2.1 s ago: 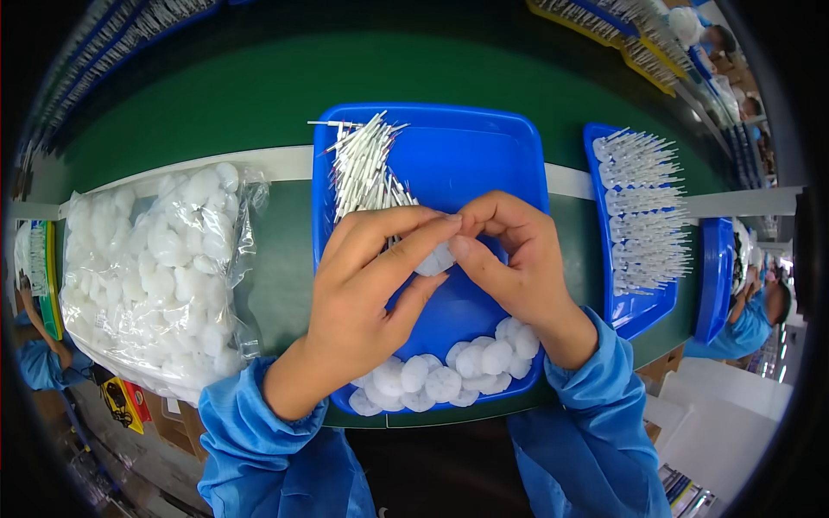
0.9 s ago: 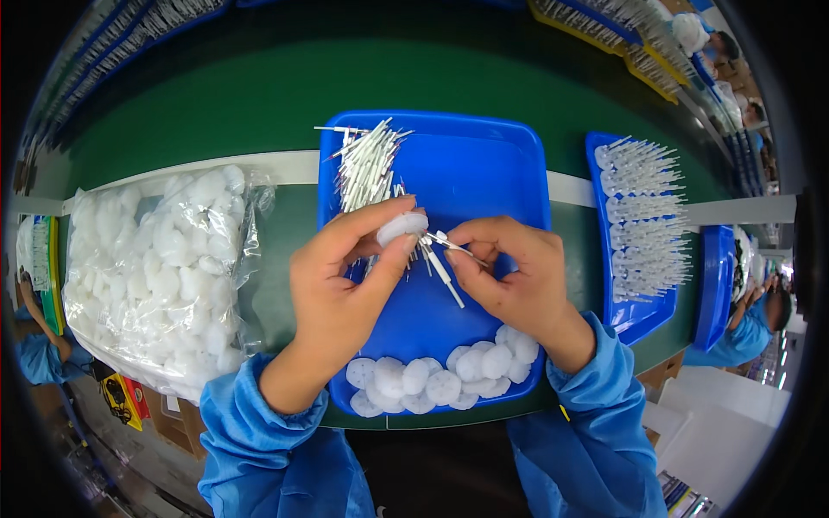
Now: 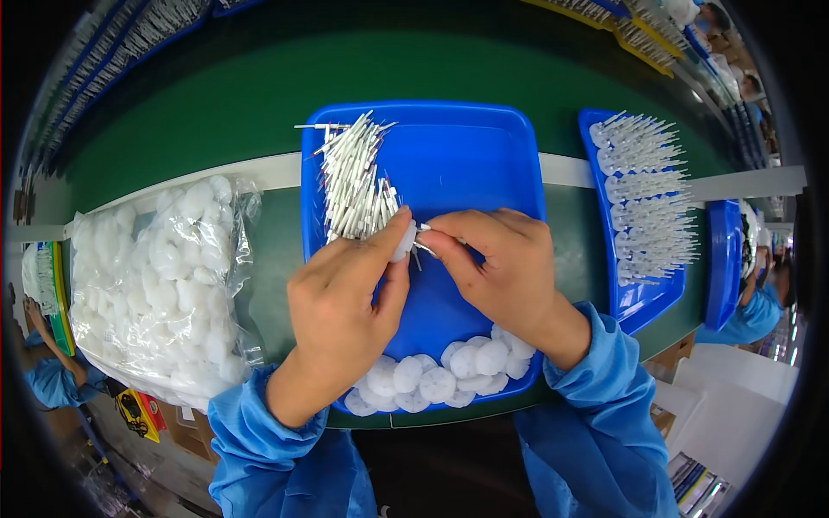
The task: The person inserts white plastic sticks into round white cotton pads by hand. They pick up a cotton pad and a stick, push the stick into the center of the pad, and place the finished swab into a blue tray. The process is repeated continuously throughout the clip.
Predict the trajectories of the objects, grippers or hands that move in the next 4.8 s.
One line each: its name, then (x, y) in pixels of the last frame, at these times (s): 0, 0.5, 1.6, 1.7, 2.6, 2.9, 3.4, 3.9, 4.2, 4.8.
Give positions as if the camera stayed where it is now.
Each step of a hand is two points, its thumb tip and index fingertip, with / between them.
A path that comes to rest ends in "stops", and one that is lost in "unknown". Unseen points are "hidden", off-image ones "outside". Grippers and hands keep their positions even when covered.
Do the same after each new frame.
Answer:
round white disc: (404, 241) (407, 240) (422, 254) (423, 254) (379, 243) (389, 219) (380, 219) (389, 218) (404, 230) (404, 232)
thin white plastic stick: (426, 228) (447, 233) hidden hidden hidden hidden hidden hidden hidden hidden
thin white plastic stick: hidden hidden hidden hidden (448, 226) (446, 228) (430, 230) (426, 229) (429, 222) (450, 233)
left hand: (392, 263)/(406, 217) (420, 271)/(405, 206) (426, 279)/(433, 227) (426, 279)/(432, 223) (369, 228)/(385, 202) (390, 233)/(397, 182) (381, 235)/(383, 190) (382, 242)/(397, 199) (391, 253)/(408, 210) (424, 264)/(405, 203)
right hand: (422, 242)/(434, 232) (436, 242)/(432, 206) (438, 258)/(431, 225) (436, 258)/(432, 231) (467, 235)/(458, 222) (446, 237)/(433, 213) (441, 244)/(430, 218) (430, 247)/(429, 227) (429, 233)/(442, 226) (428, 243)/(435, 225)

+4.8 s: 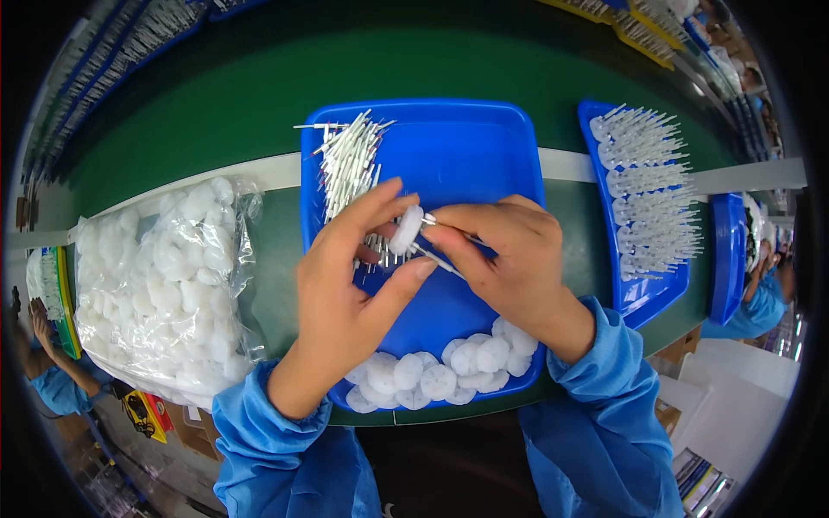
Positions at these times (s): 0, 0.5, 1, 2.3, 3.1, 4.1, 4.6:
round white disc: (407, 229) (419, 241) (424, 241) (371, 222) (384, 215) (411, 224) (405, 234)
left hand: (427, 261)/(407, 200) (422, 266)/(428, 204) (424, 260)/(430, 216) (371, 226)/(375, 186) (379, 231)/(382, 188) (400, 239)/(419, 202) (403, 255)/(405, 215)
right hand: (431, 240)/(437, 221) (441, 244)/(436, 209) (440, 248)/(440, 209) (436, 265)/(424, 256) (443, 245)/(434, 222) (431, 237)/(441, 230) (432, 239)/(439, 230)

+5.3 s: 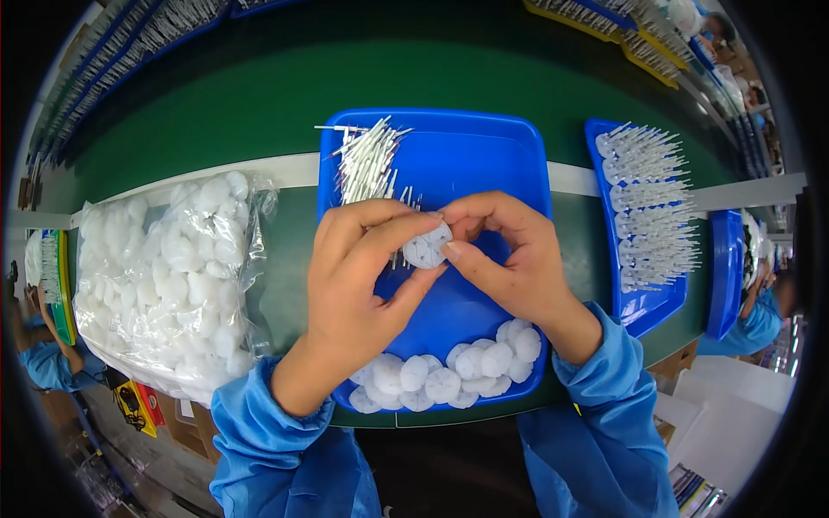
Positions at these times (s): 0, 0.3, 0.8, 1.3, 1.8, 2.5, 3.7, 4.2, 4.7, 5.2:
round white disc: (426, 243) (431, 250) (435, 248) (442, 254) (446, 255) (363, 206) (393, 208) (410, 217) (406, 228) (397, 227)
left hand: (426, 265)/(430, 221) (430, 266)/(443, 225) (427, 271)/(439, 222) (428, 268)/(448, 224) (428, 268)/(450, 226) (355, 214)/(370, 181) (381, 229)/(392, 186) (398, 239)/(415, 200) (400, 248)/(409, 210) (414, 253)/(401, 199)
right hand: (443, 254)/(441, 215) (441, 259)/(442, 220) (452, 265)/(450, 223) (447, 267)/(450, 224) (450, 265)/(453, 227) (433, 258)/(418, 248) (448, 243)/(443, 221) (439, 235)/(447, 223) (435, 240)/(443, 229) (447, 232)/(447, 206)

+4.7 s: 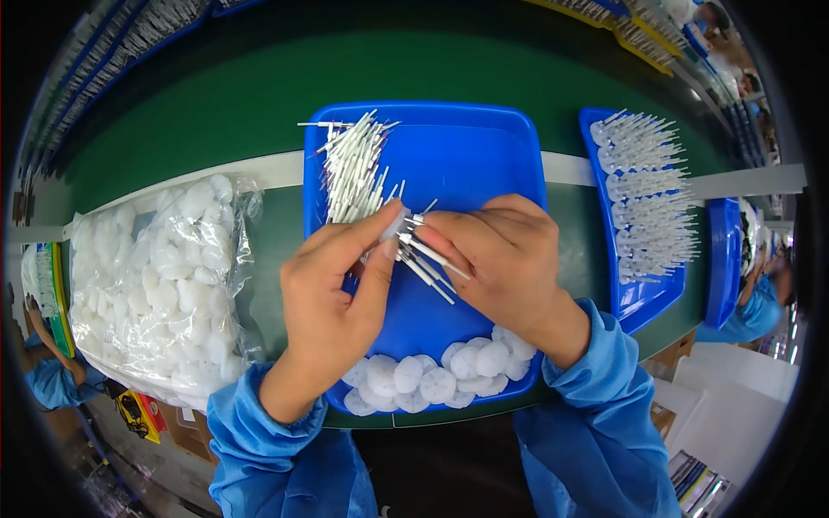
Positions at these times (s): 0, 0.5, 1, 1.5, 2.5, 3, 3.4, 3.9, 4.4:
round white disc: (394, 225) (384, 225) (416, 248) (417, 252) (450, 281) (449, 282) (449, 272) (451, 288) (557, 307)
left hand: (388, 247)/(396, 207) (403, 251)/(388, 196) (406, 267)/(424, 222) (415, 268)/(427, 217) (422, 292)/(434, 272) (424, 289)/(428, 278) (424, 294)/(426, 280) (417, 297)/(426, 282) (357, 300)/(365, 282)
right hand: (424, 237)/(432, 225) (437, 229)/(436, 202) (420, 254)/(424, 218) (426, 253)/(427, 225) (474, 288)/(469, 272) (468, 283)/(466, 273) (483, 288)/(477, 271) (469, 296)/(467, 281) (560, 320)/(570, 308)

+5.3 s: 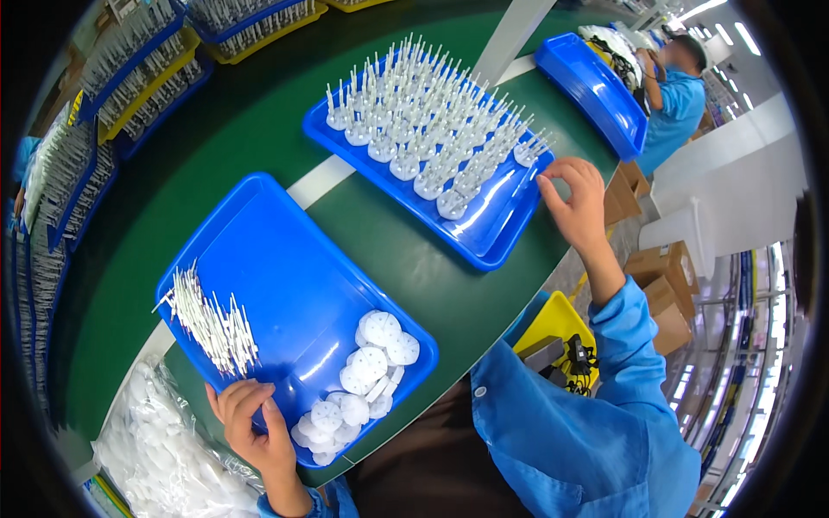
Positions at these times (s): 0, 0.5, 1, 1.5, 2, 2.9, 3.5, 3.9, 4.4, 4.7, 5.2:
round white disc: hidden hidden hidden hidden hidden (321, 426) (220, 312) (228, 320) (231, 316) stops
thin white plastic stick: hidden hidden (263, 338) (272, 326) (257, 318) (254, 320) (238, 304) (261, 310) (260, 305) (244, 300) (262, 307)
left hand: (267, 400)/(268, 393) outside (419, 487)/(407, 497) (458, 496)/outside (430, 500)/(414, 512) (325, 413)/(305, 401) (227, 316)/(199, 293) (237, 329)/(214, 311) (241, 329)/(220, 303) (247, 333)/(221, 305) (256, 334)/(217, 304)
right hand: (539, 182)/(544, 170) (452, 304)/(437, 304) (275, 319)/(257, 323) (279, 315)/(274, 314) (268, 314)/(269, 300) (266, 314)/(266, 309) (252, 304)/(232, 296) (261, 317)/(242, 308) (262, 317)/(254, 302) (253, 307)/(250, 294) (260, 318)/(242, 301)

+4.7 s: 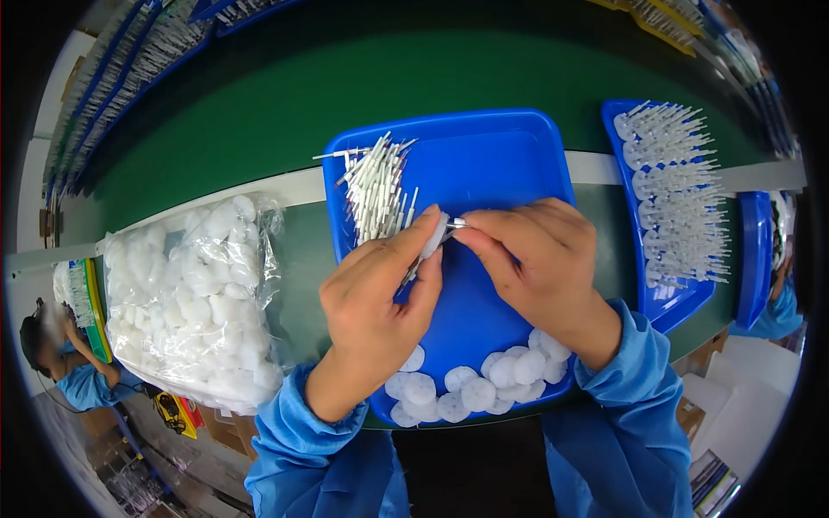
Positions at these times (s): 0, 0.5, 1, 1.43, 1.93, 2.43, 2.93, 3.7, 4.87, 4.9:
round white disc: (434, 236) (441, 238) (448, 248) (448, 246) (449, 246) (452, 245) (467, 259) (405, 255) (416, 226) (418, 228)
thin white plastic stick: (460, 223) (481, 247) hidden hidden hidden hidden hidden (435, 313) (451, 267) (450, 268)
left hand: (428, 254)/(434, 212) (450, 267)/(431, 208) (458, 273)/(442, 227) (450, 273)/(433, 221) (462, 268)/(447, 224) (457, 274)/(444, 222) (463, 276)/(466, 236) (422, 256)/(395, 242) (415, 238)/(422, 205) (414, 239)/(422, 205)
right hand: (463, 236)/(475, 224) (464, 253)/(466, 226) (472, 256)/(464, 219) (472, 261)/(464, 220) (470, 264)/(466, 219) (473, 259)/(473, 223) (475, 255)/(479, 232) (472, 244)/(464, 227) (468, 258)/(461, 240) (468, 257)/(461, 239)

